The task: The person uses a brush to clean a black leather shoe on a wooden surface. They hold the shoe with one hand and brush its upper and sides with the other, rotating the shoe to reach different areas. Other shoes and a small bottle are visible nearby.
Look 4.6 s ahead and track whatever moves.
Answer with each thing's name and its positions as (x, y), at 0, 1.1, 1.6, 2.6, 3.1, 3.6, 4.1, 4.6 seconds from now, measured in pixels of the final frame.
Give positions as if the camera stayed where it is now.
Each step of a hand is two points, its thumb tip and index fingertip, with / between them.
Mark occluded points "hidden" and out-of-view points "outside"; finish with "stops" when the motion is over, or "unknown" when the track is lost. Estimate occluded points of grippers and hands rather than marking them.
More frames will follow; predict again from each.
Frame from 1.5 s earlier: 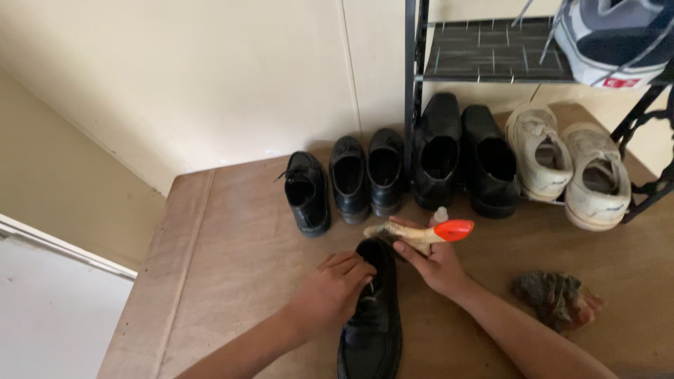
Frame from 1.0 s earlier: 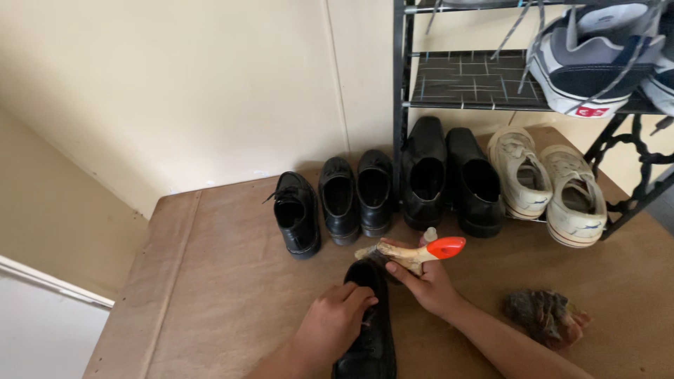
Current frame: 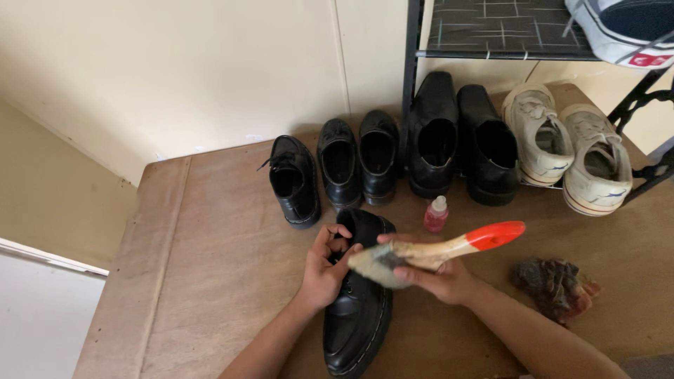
wooden paintbrush with orange tip: (432, 253) (429, 272) (433, 237) (430, 266) (433, 246) (415, 256) (420, 266) (419, 246)
left hand: (358, 249)/(348, 236) (351, 251)/(353, 252) (360, 259)/(357, 253) (358, 260)/(358, 259) stops
right hand: (397, 273)/(382, 241) (402, 300)/(381, 265) (400, 241)/(396, 215) (404, 287)/(382, 258) (398, 252)/(389, 222) (388, 253)/(380, 224) (400, 290)/(378, 260) (390, 242)/(385, 212)

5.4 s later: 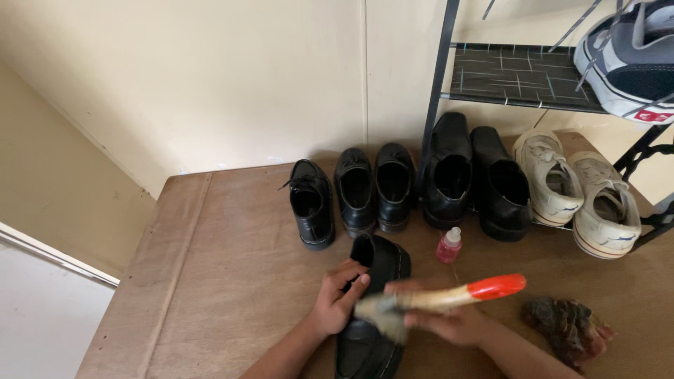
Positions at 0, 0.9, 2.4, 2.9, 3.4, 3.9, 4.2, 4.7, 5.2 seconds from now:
wooden paintbrush with orange tip: (437, 300) (441, 315) (430, 283) (440, 310) (447, 273) (444, 312) (442, 294) (428, 291) (429, 312)
right hand: (404, 320)/(388, 294) (419, 347)/(391, 316) (403, 298)/(391, 274) (404, 325)/(390, 288) (413, 277)/(407, 248) (406, 322)/(392, 292) (416, 316)/(396, 289) (405, 285)/(392, 263) (394, 316)/(385, 284)

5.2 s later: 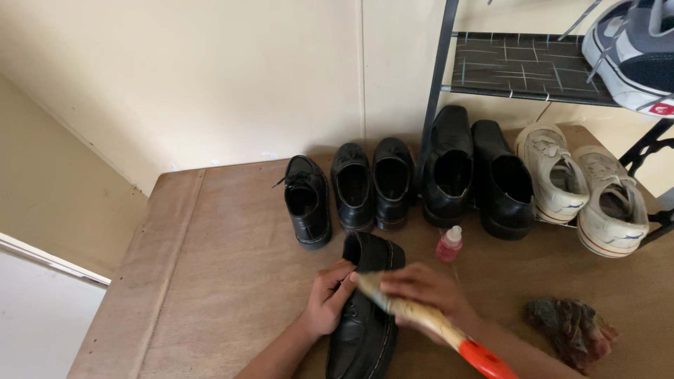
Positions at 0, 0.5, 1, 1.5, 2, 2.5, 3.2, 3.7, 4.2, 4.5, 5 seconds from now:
black leather lace-up shoe: (365, 308) (366, 310) (367, 312) (368, 309) (368, 309) (363, 311) (366, 313) (364, 320) (364, 323) (366, 318) (361, 322)
wooden paintbrush with orange tip: (427, 317) (439, 295) (427, 295) (412, 305) (384, 257) (405, 305) (413, 257) (401, 294) (410, 278) (412, 253) (399, 316)
right hand: (391, 322)/(381, 289) (406, 312)/(389, 282) (396, 289)/(393, 261) (398, 336)/(372, 302) (370, 279)/(355, 250) (385, 326)/(360, 317) (394, 275)/(368, 254) (388, 313)/(353, 297) (388, 295)/(356, 270) (389, 264)/(365, 242) (388, 348)/(340, 306)

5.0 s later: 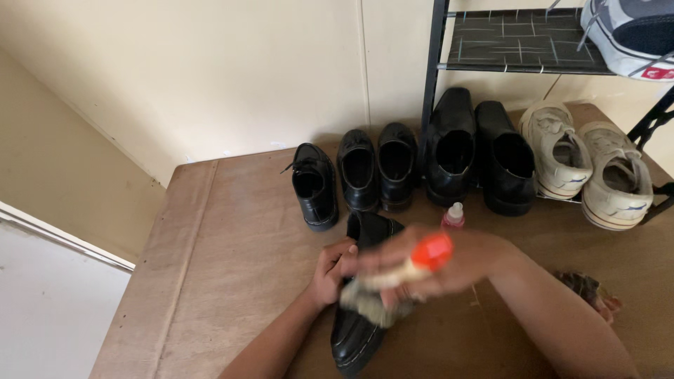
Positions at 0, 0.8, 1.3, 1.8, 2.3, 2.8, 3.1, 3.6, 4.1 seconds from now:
wooden paintbrush with orange tip: (395, 276) (387, 283) (394, 247) (400, 211) (394, 297) (405, 214) (389, 236) (397, 307) (398, 236)
left hand: (354, 249)/(353, 265) (350, 241)/(357, 266) (348, 243)/(363, 259) (348, 242)/(363, 261) (338, 243)/(360, 248) (340, 243)/(366, 253) stops
right hand: (384, 304)/(340, 269) (381, 312)/(341, 279) (375, 253)/(352, 232) (380, 224)/(366, 202) (386, 332)/(344, 297) (386, 229)/(369, 204) (373, 253)/(355, 230) (390, 344)/(346, 311) (380, 243)/(359, 222)

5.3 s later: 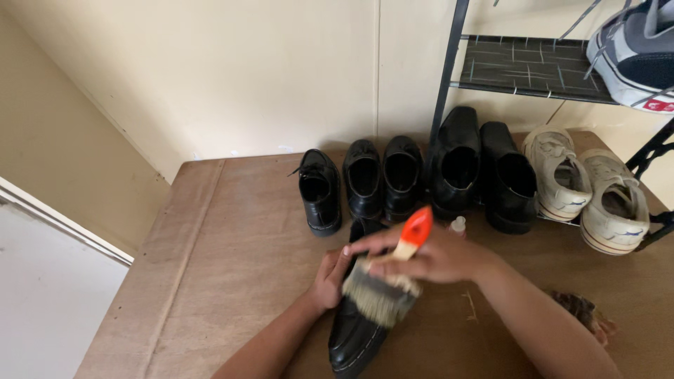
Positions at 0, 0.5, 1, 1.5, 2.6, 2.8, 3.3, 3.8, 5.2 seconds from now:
black leather lace-up shoe: (362, 299) (366, 297) (365, 296) (367, 295) (361, 296) (365, 296) (364, 291) (363, 296) (376, 303)
wooden paintbrush with orange tip: (395, 263) (392, 247) (390, 276) (394, 221) (395, 229) (391, 219) (381, 315) (400, 224) (390, 233)
left hand: (347, 248)/(367, 259) (341, 247)/(367, 254) (343, 245)/(357, 245) (346, 246)/(367, 258) (349, 245)/(359, 268) (353, 251)/(355, 268) (348, 253)/(355, 268) (350, 246)/(358, 266) (367, 260)/(364, 265)
right hand: (370, 271)/(348, 250) (374, 271)/(360, 250) (376, 293)/(350, 275) (377, 236)/(369, 220) (375, 238)/(364, 220) (376, 234)/(366, 217) (374, 342)/(341, 315) (382, 227)/(373, 214) (375, 245)/(365, 229)

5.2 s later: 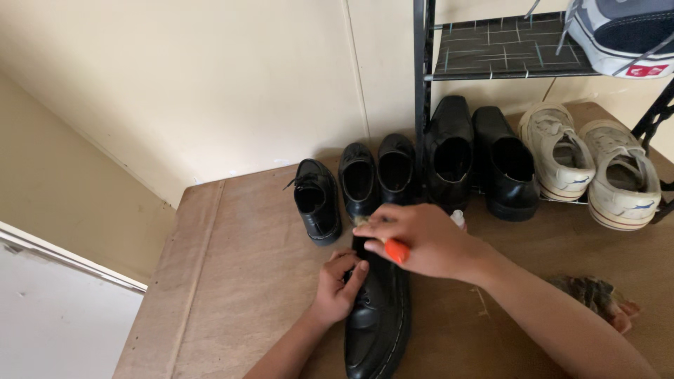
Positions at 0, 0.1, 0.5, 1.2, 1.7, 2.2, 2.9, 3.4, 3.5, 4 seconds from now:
black leather lace-up shoe: (378, 307) (377, 306) (360, 257) (395, 178) (375, 191) (356, 206) (329, 207) (344, 178) (345, 176) (301, 182)
wooden paintbrush with orange tip: (379, 238) (380, 255) (408, 316) (410, 241) (500, 218) (449, 213) (479, 193) (418, 258) (441, 242) (418, 222)
left hand: (365, 265)/(363, 270) (361, 262)/(355, 276) (314, 233)/(331, 249) (336, 218)/(365, 201) (326, 226)/(351, 200) (395, 232)/(398, 229) (367, 223)/(362, 202) (304, 209)/(335, 185) (292, 208)/(323, 180) (309, 184)/(318, 192)
right hand: (365, 251)/(354, 236) (366, 269)/(351, 251) (388, 349)/(357, 325) (380, 263)/(372, 204) (437, 210)/(433, 195) (404, 203)/(402, 171) (432, 182)/(434, 151) (379, 247)/(367, 215) (389, 233)/(376, 205) (391, 217)/(379, 192)

